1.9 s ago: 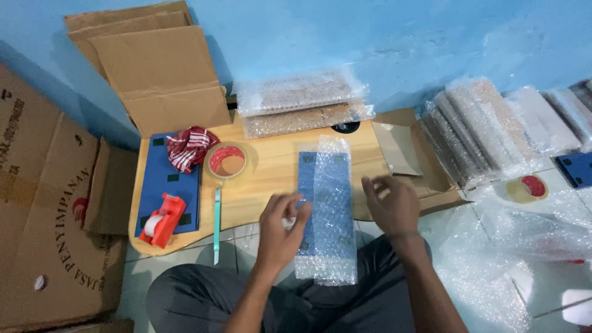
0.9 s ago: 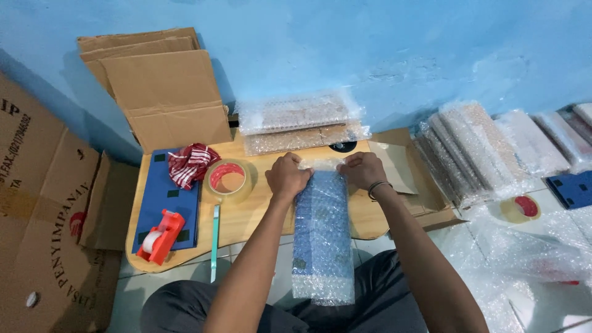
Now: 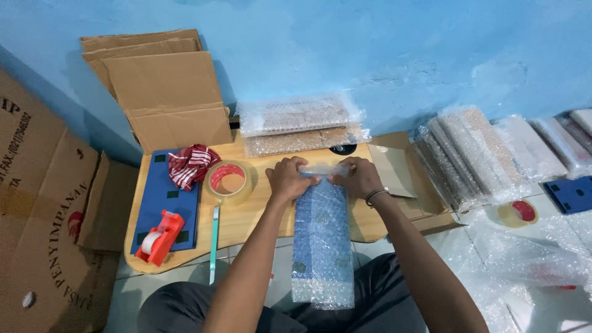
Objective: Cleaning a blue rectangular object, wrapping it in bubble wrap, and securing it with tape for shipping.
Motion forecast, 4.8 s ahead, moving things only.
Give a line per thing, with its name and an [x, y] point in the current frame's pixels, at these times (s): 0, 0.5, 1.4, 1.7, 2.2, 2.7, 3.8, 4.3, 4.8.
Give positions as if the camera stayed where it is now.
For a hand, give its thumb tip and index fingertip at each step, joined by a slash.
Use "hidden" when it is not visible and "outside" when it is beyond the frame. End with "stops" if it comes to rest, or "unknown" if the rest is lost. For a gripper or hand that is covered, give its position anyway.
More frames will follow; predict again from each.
blue rectangular object in bubble wrap: [323, 234] [324, 236] [325, 237] [324, 237] [319, 239] [319, 234] [306, 229] stops
red tape dispenser: [160, 237] [160, 237] [160, 237] [160, 237] [160, 237] [151, 238] [266, 248] [265, 253] [265, 255]
left hand: [320, 180]/[307, 166] [316, 180]/[314, 174] [315, 183]/[313, 175] [312, 184]/[313, 176] [181, 231]/[149, 211] [166, 245]/[142, 236] [251, 271]/[262, 237] [257, 275]/[263, 240] [261, 276]/[264, 242]
right hand: [333, 179]/[339, 169] [335, 181]/[337, 172] [339, 183]/[337, 173] [341, 182]/[337, 175] [336, 179]/[330, 174] [317, 196]/[317, 188] [278, 260]/[285, 253] [291, 264]/[296, 262] [316, 250]/[310, 259]

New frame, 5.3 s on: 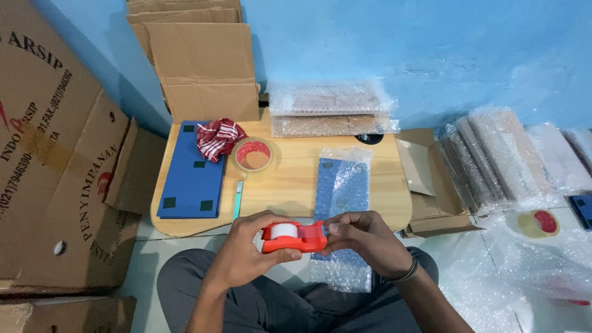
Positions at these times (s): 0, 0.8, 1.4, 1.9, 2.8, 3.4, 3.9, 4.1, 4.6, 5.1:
red tape dispenser: [293, 237] [296, 239] [295, 239] [296, 240] [301, 242] [302, 246] [252, 228] [205, 205] [186, 194] [190, 195]
left hand: [298, 258]/[294, 229] [300, 258]/[295, 234] [299, 259]/[295, 232] [299, 262]/[295, 231] [307, 264]/[302, 234] [308, 270]/[303, 237] [257, 247]/[251, 219] [214, 220]/[199, 197] [209, 208]/[160, 183] [324, 245]/[323, 257]
right hand: [334, 227]/[341, 238] [339, 228]/[332, 233] [342, 231]/[338, 236] [334, 233]/[342, 242] [335, 237]/[345, 246] [335, 242]/[350, 250] [376, 222]/[371, 233] [388, 219]/[378, 235] [379, 235]/[372, 238] [331, 264]/[339, 261]

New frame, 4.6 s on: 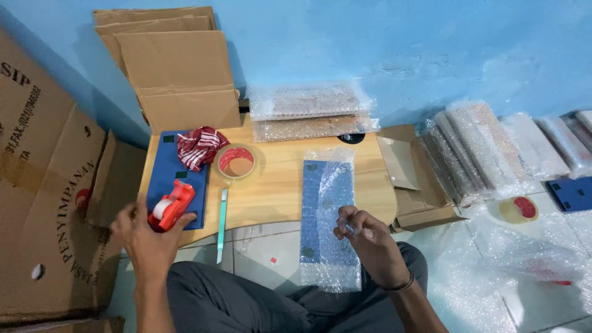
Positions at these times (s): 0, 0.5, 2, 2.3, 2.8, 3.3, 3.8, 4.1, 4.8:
blue rectangular object in bubble wrap: [328, 216] [328, 216] [334, 222] [334, 217] [337, 219] [337, 219] [337, 221] [337, 224] [339, 227]
left hand: [197, 218]/[145, 196] [312, 246]/[312, 258] [290, 218]/[289, 222] [302, 216]/[304, 216] [348, 203]/[341, 201] [346, 198]/[341, 200] [332, 150]/[331, 156] [332, 154]/[328, 164] [333, 157]/[330, 168]
right hand: [365, 231]/[359, 235] [319, 264]/[327, 260] [336, 164]/[344, 163] [329, 159]/[330, 153] [331, 163]/[329, 160] [335, 174]/[332, 164] [334, 177]/[331, 167] [338, 175]/[333, 169] [333, 167]/[332, 166]

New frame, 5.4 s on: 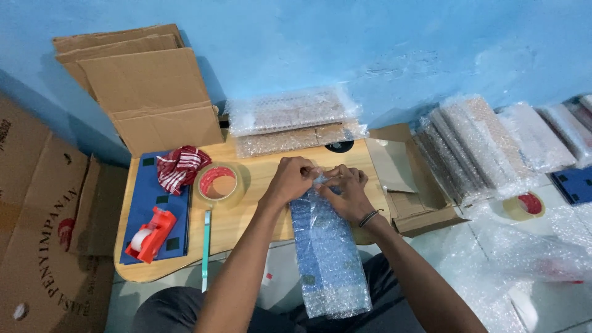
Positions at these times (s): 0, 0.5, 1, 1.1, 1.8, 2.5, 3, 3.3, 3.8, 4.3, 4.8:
left hand: [316, 172]/[313, 182] [317, 167]/[314, 177] [310, 169]/[315, 168] [304, 167]/[312, 160] [302, 195]/[308, 182] [306, 197]/[305, 196] [315, 202]/[306, 188] [316, 200]/[306, 188] [313, 199]/[303, 190] [311, 203]/[312, 184] [312, 202]/[306, 194]
right hand: [315, 186]/[320, 193] [319, 185]/[322, 196] [317, 185]/[324, 186] [317, 180]/[322, 192] [320, 181]/[326, 195] [316, 194]/[327, 163] [322, 177]/[328, 194] [313, 180]/[317, 190] [312, 184]/[320, 188] [316, 191]/[316, 202] [317, 194]/[320, 201]

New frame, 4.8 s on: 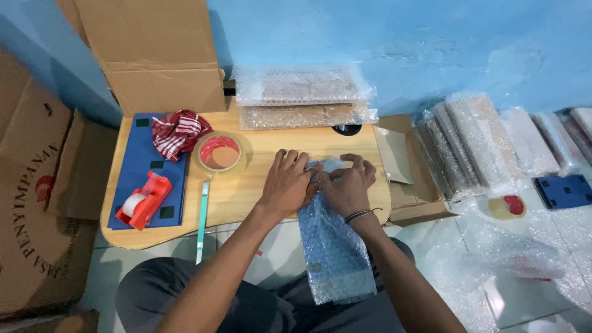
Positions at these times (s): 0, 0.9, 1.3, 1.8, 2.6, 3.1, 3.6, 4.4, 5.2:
blue rectangular object in bubble wrap: [333, 231] [329, 229] [336, 235] [340, 232] [345, 234] [339, 227] [354, 210] [364, 196] [344, 189]
left hand: [319, 183]/[313, 174] [317, 183]/[318, 167] [318, 186]/[319, 167] [326, 196]/[325, 175] [322, 184]/[326, 165] [324, 216]/[320, 191] [328, 233]/[321, 206] [319, 248]/[313, 227] [314, 252]/[308, 228]
right hand: [324, 175]/[326, 183] [326, 183]/[344, 190] [328, 185]/[325, 167] [330, 184]/[330, 162] [349, 197]/[354, 173] [359, 277]/[355, 272] [375, 249]/[368, 249] [390, 213]/[396, 211] [379, 174]/[386, 176]

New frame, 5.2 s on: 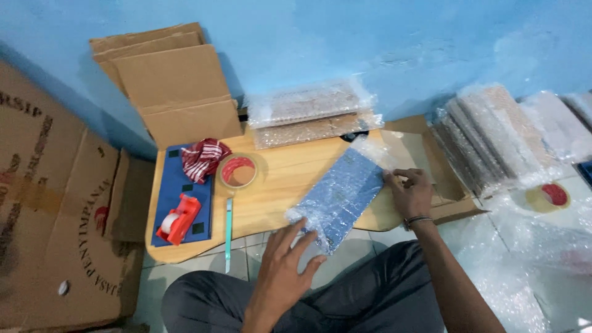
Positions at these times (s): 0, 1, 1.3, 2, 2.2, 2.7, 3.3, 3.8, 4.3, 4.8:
blue rectangular object in bubble wrap: [339, 193] [316, 196] stops
red tape dispenser: [179, 219] [179, 219] [175, 223] [262, 239] [266, 239] [262, 245] [274, 254] [281, 255] stops
left hand: [323, 257]/[316, 235] [234, 247]/[208, 225] [190, 236]/[163, 225] [246, 263]/[255, 235] [245, 265]/[257, 236] [241, 264]/[253, 238] [255, 274]/[265, 243] [264, 274]/[272, 243] [270, 276]/[275, 244] [272, 274]/[275, 244]
right hand: [385, 175]/[394, 176] [368, 169]/[380, 150] [336, 189]/[338, 173] [274, 252]/[274, 232] [282, 251]/[284, 243] [295, 263]/[299, 262] [308, 256]/[329, 262] [320, 258]/[335, 262] [321, 260]/[334, 263] [324, 263]/[339, 263]

